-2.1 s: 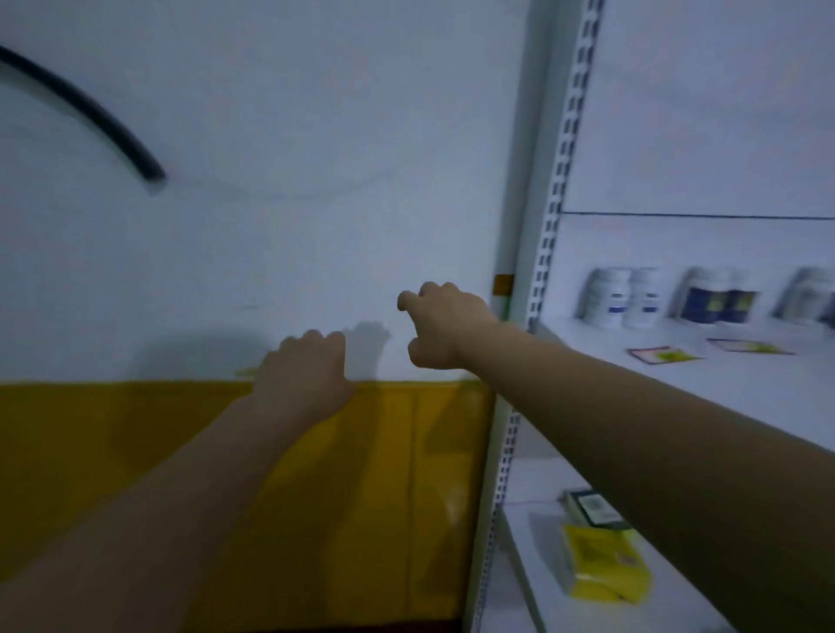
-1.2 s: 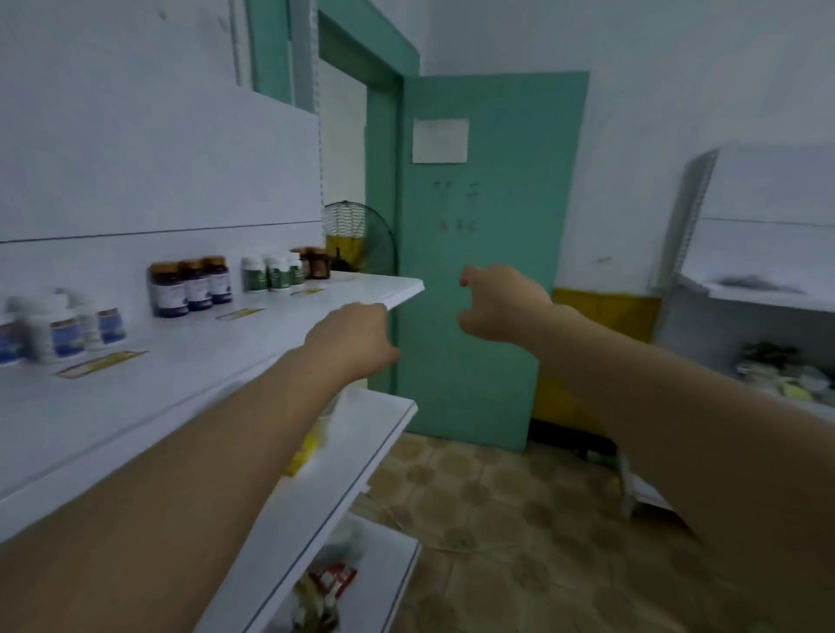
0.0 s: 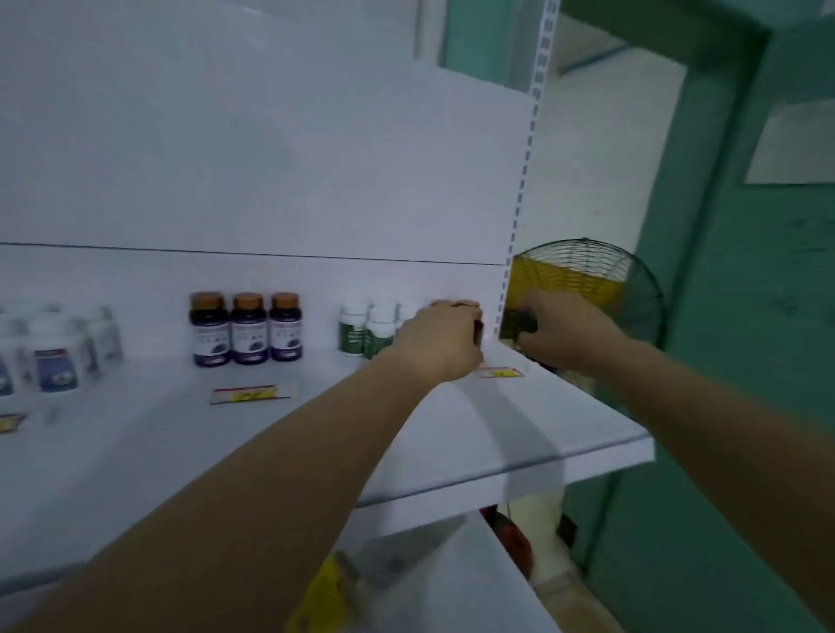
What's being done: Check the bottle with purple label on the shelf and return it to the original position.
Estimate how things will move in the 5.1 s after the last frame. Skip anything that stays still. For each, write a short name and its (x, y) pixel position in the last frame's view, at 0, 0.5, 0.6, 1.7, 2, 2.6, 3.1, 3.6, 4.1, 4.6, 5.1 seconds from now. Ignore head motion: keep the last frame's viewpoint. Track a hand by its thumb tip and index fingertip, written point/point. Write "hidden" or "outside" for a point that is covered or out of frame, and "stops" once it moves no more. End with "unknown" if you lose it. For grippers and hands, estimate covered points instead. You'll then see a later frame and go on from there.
dark bottle with purple label and orange cap: (210, 329) (210, 329) (210, 329) (208, 308) (228, 313) (220, 322) (227, 318) (238, 313) (235, 304) (242, 310) (237, 314)
left hand: (486, 350)/(477, 340) (187, 355)/(170, 344) (169, 364)/(149, 351) (206, 356)/(173, 331) (238, 354)/(225, 336) (232, 364)/(220, 344) (235, 356)/(228, 341) (240, 355)/(224, 335) (233, 343)/(219, 323) (232, 356)/(233, 329) (240, 358)/(235, 329)
right hand: (530, 339)/(534, 317) (257, 313)/(256, 287) (226, 311)/(228, 287) (170, 252)/(198, 258) (205, 253)/(217, 274) (205, 271)/(210, 279) (216, 269)/(214, 276) (207, 263)/(217, 265) (223, 265)/(216, 264) (239, 268)/(228, 265) (230, 269)/(231, 261)

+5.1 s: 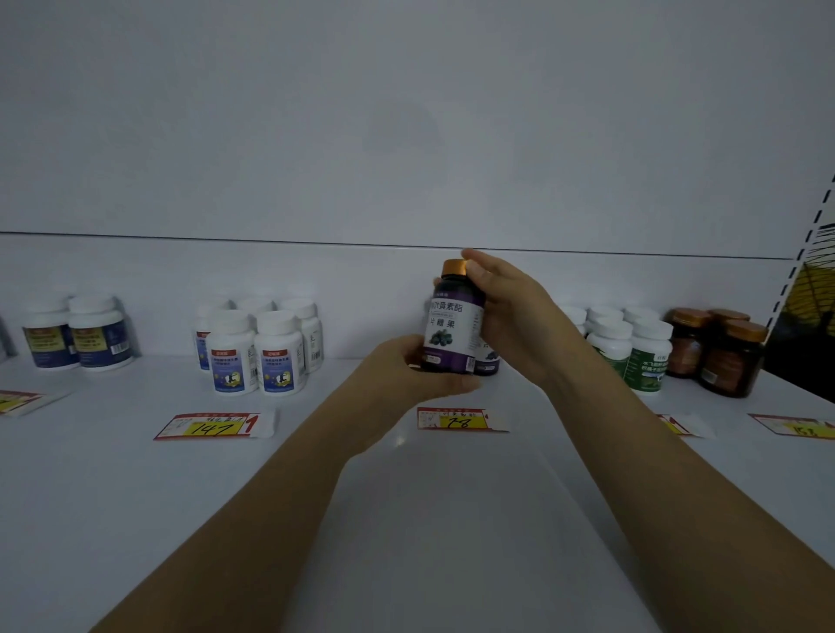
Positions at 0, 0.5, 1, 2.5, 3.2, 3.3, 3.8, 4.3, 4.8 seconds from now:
dark bottle with purple label and orange cap: (451, 318) (454, 321) (449, 321) (439, 353) (402, 302) (398, 300) (399, 332) (405, 322) (405, 322)
dark bottle with purple label and orange cap: (447, 340) (447, 340) (447, 340) (447, 340) (447, 340) (447, 340) (447, 340) (440, 338) (431, 309)
left hand: (478, 382)/(465, 342) (471, 388)/(447, 349) (470, 382)/(442, 343) (449, 331)/(449, 368) (436, 390)/(400, 341) (417, 394)/(387, 349) (405, 397)/(380, 367) (405, 397)/(380, 367) (456, 358)/(446, 337)
right hand: (465, 268)/(456, 257) (461, 271)/(444, 276) (463, 272)/(443, 278) (434, 296)/(432, 313) (392, 267)/(403, 255) (390, 271)/(400, 255) (398, 303)/(404, 295) (439, 298)/(442, 290) (424, 255)/(432, 260)

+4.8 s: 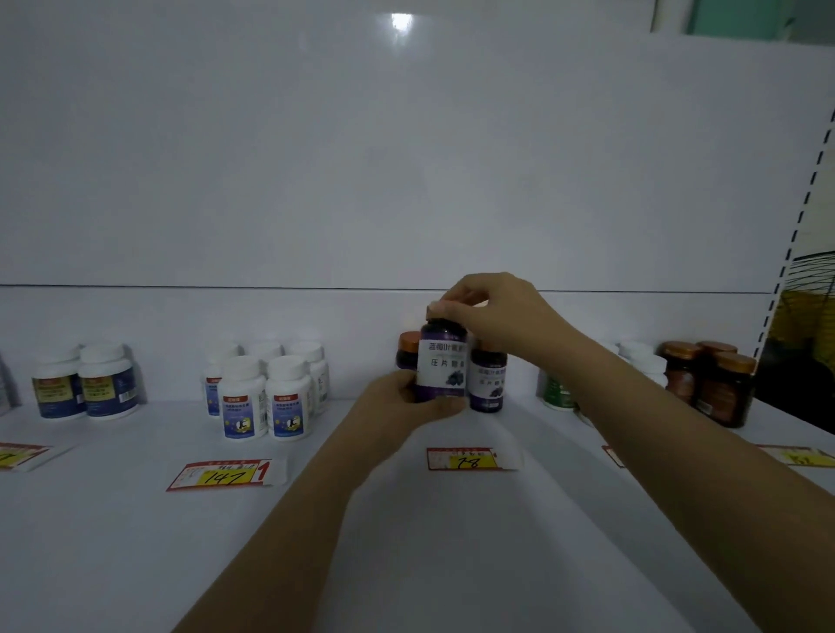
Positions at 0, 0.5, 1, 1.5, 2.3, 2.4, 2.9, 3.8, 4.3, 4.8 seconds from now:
dark bottle with purple label and orange cap: (442, 356) (465, 376) (463, 376) (467, 374) (465, 372) (467, 375) (469, 381) (456, 365) (485, 415) (477, 417)
left hand: (464, 400)/(454, 379) (482, 426)/(472, 396) (479, 430)/(464, 390) (478, 421)/(456, 378) (477, 416)/(453, 374) (479, 418)/(446, 375) (478, 432)/(457, 384) (441, 400)/(430, 343) (473, 389)/(476, 430) (474, 421)/(474, 430)
right hand: (431, 303)/(438, 306) (464, 324)/(456, 326) (463, 319)/(460, 319) (467, 324)/(458, 315) (469, 321)/(450, 325) (463, 321)/(448, 328) (462, 335)/(449, 332) (438, 361)/(436, 303) (458, 353)/(457, 381) (450, 350)/(446, 365)

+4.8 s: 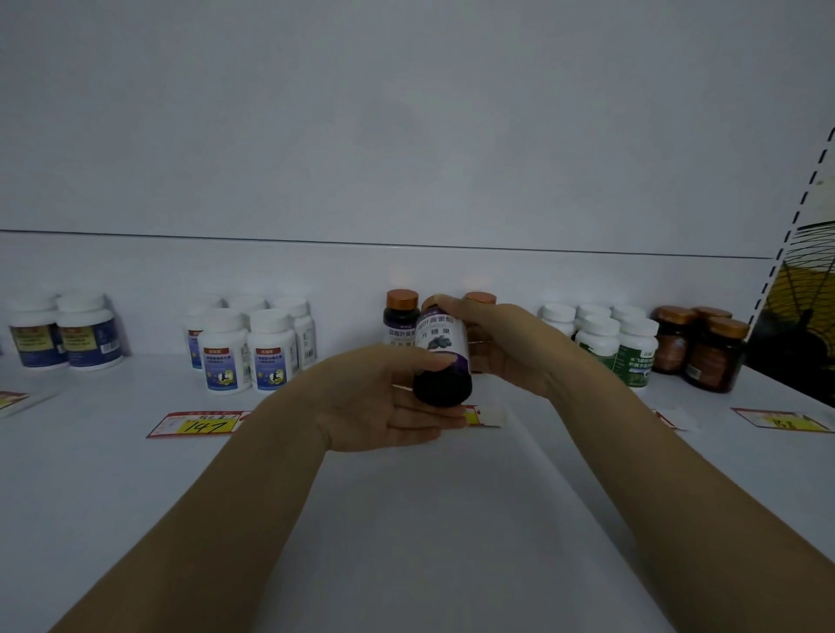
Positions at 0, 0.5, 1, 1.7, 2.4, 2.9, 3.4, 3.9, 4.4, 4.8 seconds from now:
dark bottle with purple label and orange cap: (442, 352) (417, 321) (418, 326) (431, 310) stops
dark bottle with purple label and orange cap: (480, 321) (480, 321) (480, 321) (466, 330) (430, 308) (454, 325) (462, 303) (454, 296) (461, 315) (466, 321)
left hand: (453, 372)/(455, 384) (442, 375)/(428, 337) (389, 394)/(357, 366) (387, 394)/(359, 368) (464, 385)/(451, 349) (470, 387)/(456, 353) (480, 375)/(471, 339) (460, 356)/(450, 324) (465, 363)/(437, 322) (468, 378)/(454, 335)
right hand: (434, 302)/(431, 320) (429, 286)/(436, 270) (431, 305)/(433, 289) (478, 307)/(481, 294) (446, 263)/(451, 271) (467, 274)/(460, 283) (477, 259)/(465, 257) (477, 258)/(454, 258) (464, 269)/(446, 268) (471, 275)/(457, 270)

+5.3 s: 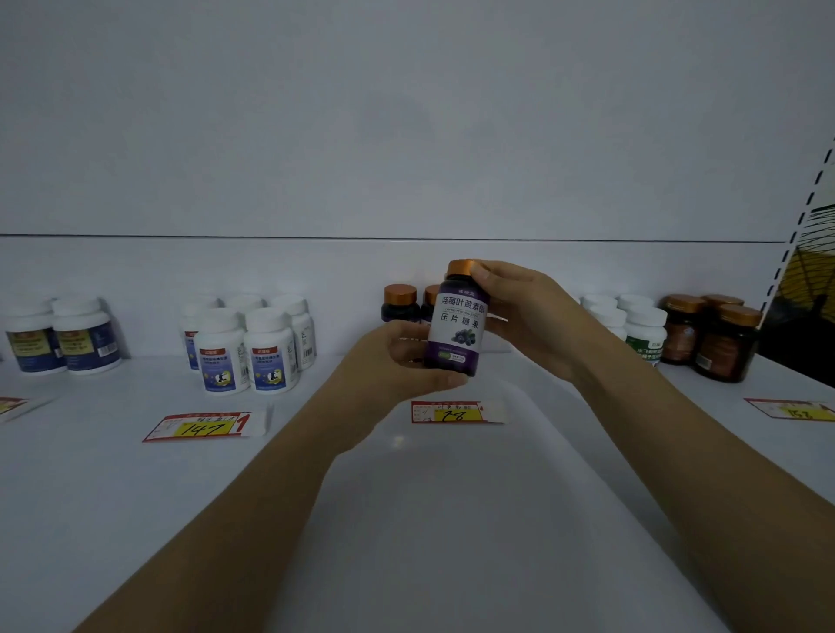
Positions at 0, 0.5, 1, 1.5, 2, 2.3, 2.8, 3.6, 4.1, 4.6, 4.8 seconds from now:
dark bottle with purple label and orange cap: (457, 318) (410, 304) (452, 322) (445, 352) (440, 351) (478, 308) (474, 326) (494, 322) stops
white bottle with green label: (608, 325) (608, 325) (608, 325) (608, 325) (608, 325) (608, 325) (608, 325) (608, 325) (616, 345) (651, 320) (672, 325)
left hand: (466, 373)/(446, 324) (411, 332)/(384, 278) (467, 346)/(456, 327) (451, 346)/(458, 353) (446, 405)/(441, 350) (444, 388)/(426, 337) (379, 395)/(357, 365) (426, 378)/(398, 344) (689, 438)/(578, 374) (700, 418)/(645, 373) (687, 381)/(655, 347)
right hand: (471, 271)/(451, 271) (410, 336)/(409, 267) (452, 281)/(444, 275) (443, 311)/(444, 327) (425, 311)/(441, 284) (459, 282)/(458, 266) (462, 313)/(471, 284) (616, 276)/(612, 281) (599, 317)/(593, 297) (629, 286)/(616, 272) (651, 276)/(644, 275)

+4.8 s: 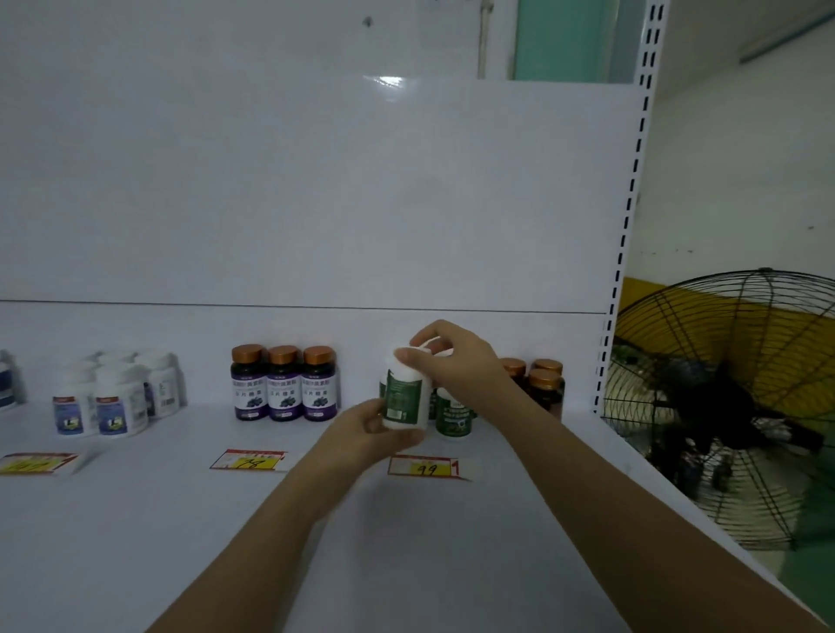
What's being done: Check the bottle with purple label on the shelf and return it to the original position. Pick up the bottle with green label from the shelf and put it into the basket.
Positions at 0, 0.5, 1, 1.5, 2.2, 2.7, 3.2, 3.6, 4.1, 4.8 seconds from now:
white bottle with green label: (407, 389) (411, 402) (410, 404) (410, 403) (426, 385) (396, 401) outside outside outside outside
left hand: (425, 439)/(420, 407) (430, 447)/(421, 424) (429, 450)/(419, 425) (429, 450)/(417, 424) (414, 431)/(392, 402) (330, 440)/(313, 424) outside outside unknown
right hand: (398, 346)/(410, 344) (416, 355)/(413, 371) (419, 358)/(415, 372) (420, 357)/(416, 373) (410, 365)/(420, 341) (375, 388)/(384, 358) outside outside unknown

